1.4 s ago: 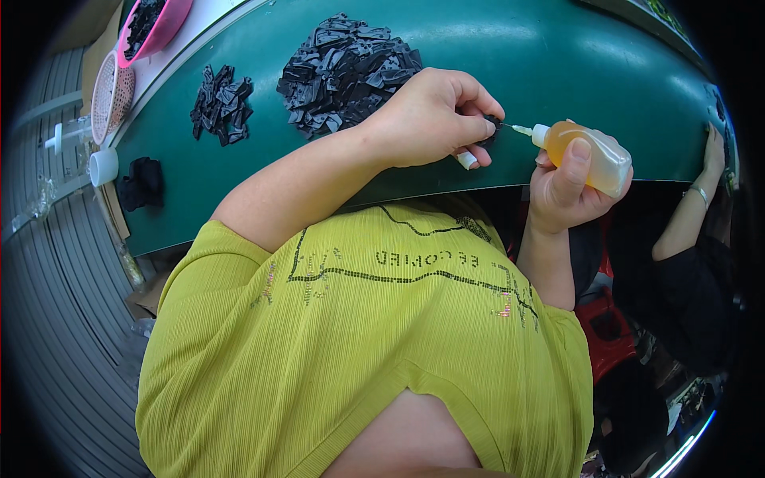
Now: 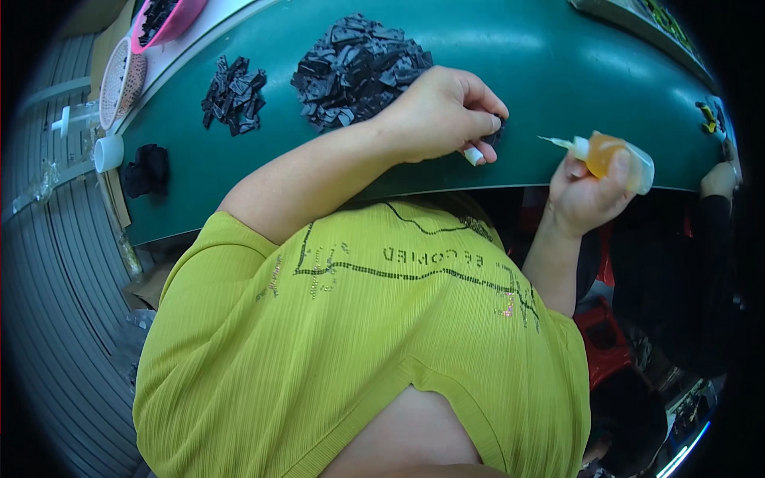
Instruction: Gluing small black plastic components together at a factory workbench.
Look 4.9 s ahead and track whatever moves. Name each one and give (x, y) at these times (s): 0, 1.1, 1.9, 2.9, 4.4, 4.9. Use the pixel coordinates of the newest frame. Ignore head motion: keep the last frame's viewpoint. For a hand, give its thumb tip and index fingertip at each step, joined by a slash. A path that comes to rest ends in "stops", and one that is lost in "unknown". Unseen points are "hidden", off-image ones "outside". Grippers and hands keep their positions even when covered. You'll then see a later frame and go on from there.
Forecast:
squeeze bottle of amber glue: (614, 161) (592, 77) outside (370, 16) (358, 28) (353, 27)
small black plastic piece: (495, 129) (210, 14) stops
small black plastic piece: hidden hidden (307, 63) (322, 73) stops
left hand: (500, 122)/(502, 117) (237, 7)/(230, 7) (295, 62)/(306, 51) (318, 77)/(327, 62) stops
right hand: (621, 154)/(612, 148) (609, 69)/(588, 53) outside (346, 16)/outside (336, 32)/(363, 5) (333, 29)/(355, 4)

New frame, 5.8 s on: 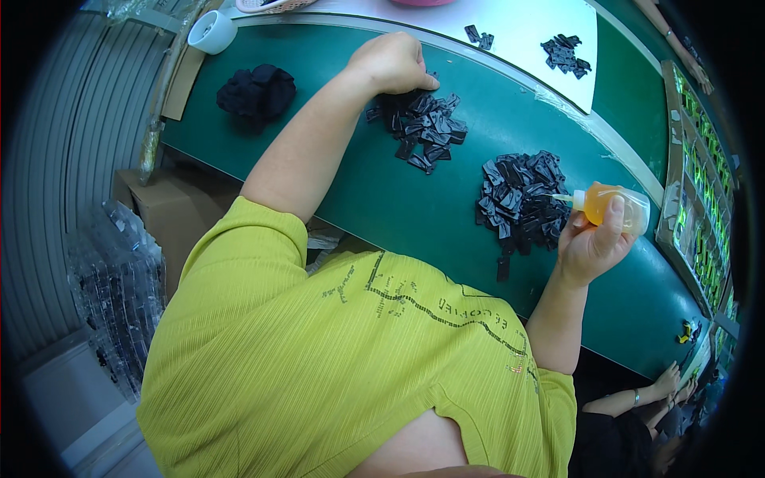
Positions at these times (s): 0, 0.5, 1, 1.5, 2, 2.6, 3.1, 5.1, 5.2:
squeeze bottle of amber glue: (613, 208) (592, 206) (587, 199) (596, 203) (574, 204) (616, 204) (620, 201) (576, 190) (575, 191)
small black plastic piece: (433, 79) (510, 179) (510, 188) (510, 189) (510, 191) (508, 155) (497, 42) hidden hidden
left hand: (432, 83)/(411, 73) (508, 177)/(514, 170) (511, 185)/(515, 178) (511, 186)/(515, 178) (515, 184)/(515, 178) (509, 147)/(514, 138) (467, 67)/(450, 54) (504, 189)/(507, 175) (503, 190)/(507, 176)
right hand: (619, 199)/(616, 192) (588, 193)/(604, 190) (580, 186)/(599, 186) (588, 188)/(604, 189) (564, 193)/(583, 186) (623, 198)/(612, 190) (629, 193)/(618, 185) (561, 184)/(584, 175) (560, 185)/(583, 176)

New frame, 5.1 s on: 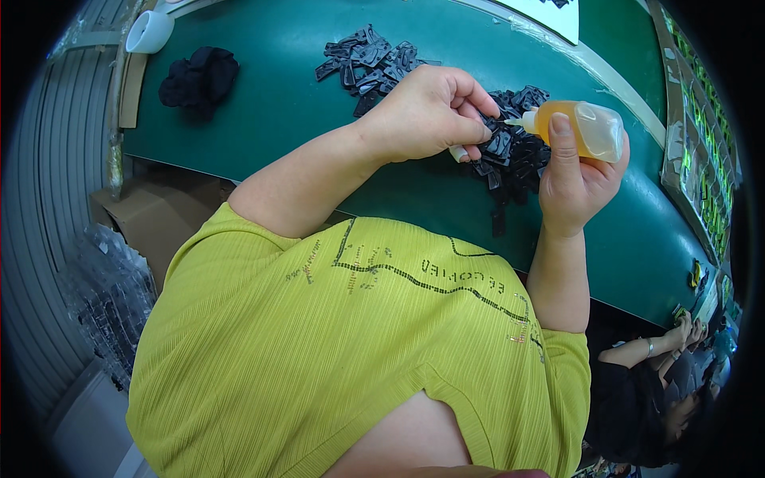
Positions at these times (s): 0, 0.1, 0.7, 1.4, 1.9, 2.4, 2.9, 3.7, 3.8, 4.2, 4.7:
squeeze bottle of amber glue: (576, 129) (574, 130) (575, 133) (605, 135) (615, 132) (608, 129) (608, 130) (603, 139) (589, 126) (596, 126) (595, 132)
small black plastic piece: (491, 129) (492, 130) (490, 124) (487, 116) outside hidden hidden hidden hidden hidden hidden
small black plastic piece: hidden hidden hidden hidden hidden (437, 61) (501, 121) (499, 119) (475, 109) (469, 106) (477, 116)
left hand: (489, 132)/(491, 116) (488, 133)/(491, 117) (489, 123)/(491, 108) (486, 112)/(487, 98) outside (431, 65)/(425, 49) (501, 125)/(487, 114) (490, 119)/(496, 102) (470, 111)/(479, 93) (462, 98)/(476, 88) (470, 109)/(476, 101)
right hand: (557, 123)/(583, 112) (556, 123)/(583, 112) (559, 129)/(580, 116) (597, 125)/(607, 114) (614, 126)/(616, 113) (607, 123)/(611, 112) (606, 123)/(610, 111) (583, 127)/(604, 125) (567, 117)/(593, 112) (580, 121)/(597, 113) (573, 123)/(596, 115)

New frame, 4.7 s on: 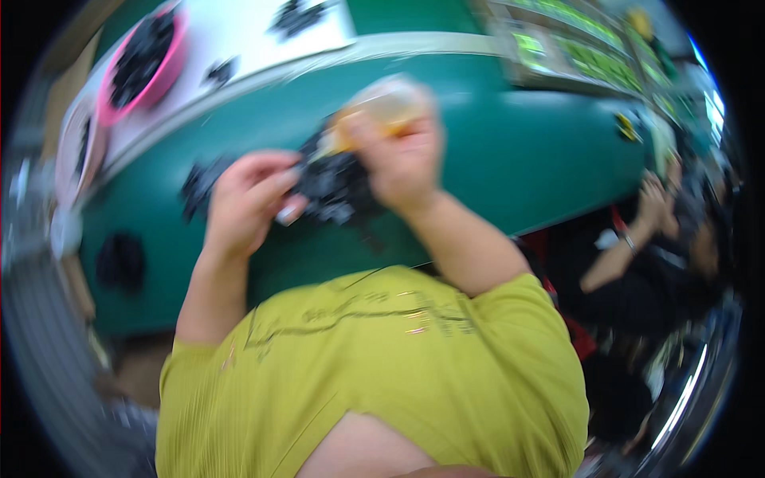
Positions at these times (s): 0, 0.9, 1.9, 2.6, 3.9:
squeeze bottle of amber glue: (380, 114) (369, 123) (359, 135) (406, 95) (394, 101)
small black plastic piece: (300, 172) (318, 175) (318, 173) (247, 88) hidden
left hand: (289, 173)/(294, 161) (313, 173)/(314, 163) (314, 169)/(313, 162) (245, 96)/(241, 87) (256, 157)/(249, 148)
right hand: (353, 125)/(374, 98) (351, 129)/(369, 103) (343, 146)/(360, 113) (405, 89)/(401, 81) (386, 99)/(391, 84)

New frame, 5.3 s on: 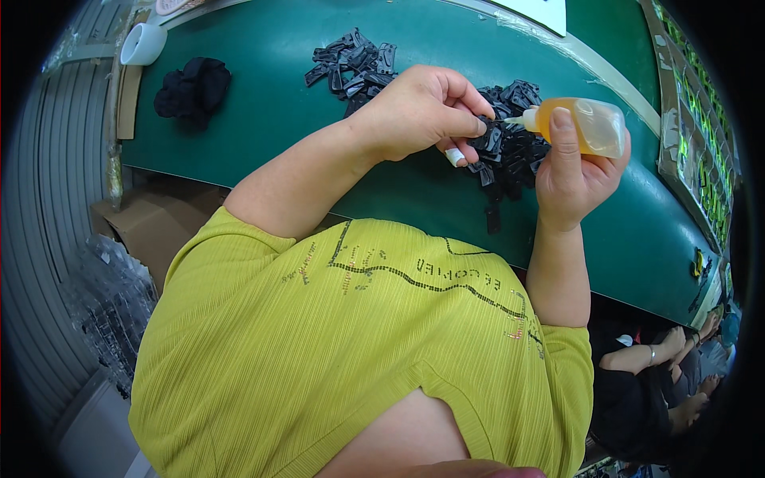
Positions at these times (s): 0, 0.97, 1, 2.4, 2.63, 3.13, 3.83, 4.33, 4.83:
squeeze bottle of amber glue: (577, 125) (560, 123) (560, 123) (701, 301) (685, 216) (662, 122) (602, 104) (582, 117) (569, 109)
small black plastic piece: (484, 130) (484, 125) (485, 125) (458, 33) outside hidden hidden hidden hidden
small black plastic piece: hidden hidden hidden hidden hidden hidden (479, 101) (478, 120) (477, 122)
left hand: (486, 126)/(488, 120) (487, 120)/(488, 113) (487, 120)/(488, 112) (449, 37)/(445, 22) outside (429, 71)/(422, 49) (481, 103)/(486, 82) (479, 115)/(484, 101) (479, 116)/(481, 104)
right hand: (562, 116)/(589, 110) (542, 123)/(572, 106) (541, 122)/(571, 106) (712, 303)/(713, 278) (701, 215)/(696, 194) (674, 119)/(656, 93) (609, 99)/(597, 81) (566, 104)/(594, 92) (549, 101)/(581, 91)

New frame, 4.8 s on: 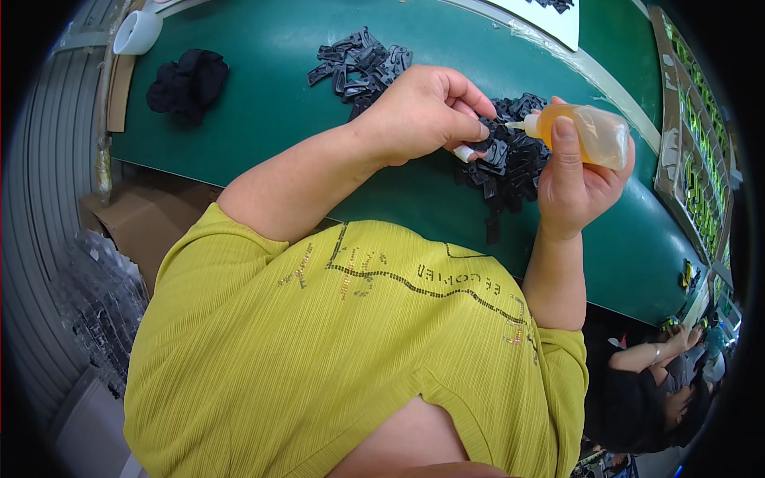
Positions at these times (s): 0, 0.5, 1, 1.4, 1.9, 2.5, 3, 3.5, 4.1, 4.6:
squeeze bottle of amber glue: (580, 133) (577, 133) (567, 138) (566, 138) (593, 134) (617, 133) (607, 134) (586, 136) (575, 131) (571, 128)
small black plastic piece: hidden hidden hidden hidden hidden hidden (421, 62) (480, 127) (481, 136) (482, 135)
left hand: (486, 129)/(489, 115) (486, 131)/(489, 117) (487, 125)/(487, 113) (488, 127)/(488, 116) (488, 121)/(488, 109) outside (417, 67)/(399, 52) (484, 121)/(481, 112) (483, 129)/(482, 123) (482, 131)/(483, 122)
right hand: (561, 123)/(593, 115) (561, 123)/(592, 115) (552, 133)/(577, 118) (546, 132)/(573, 116) (579, 125)/(596, 111) (614, 127)/(618, 115) (605, 125)/(610, 114) (575, 126)/(592, 115) (565, 123)/(579, 114) (556, 121)/(578, 112)

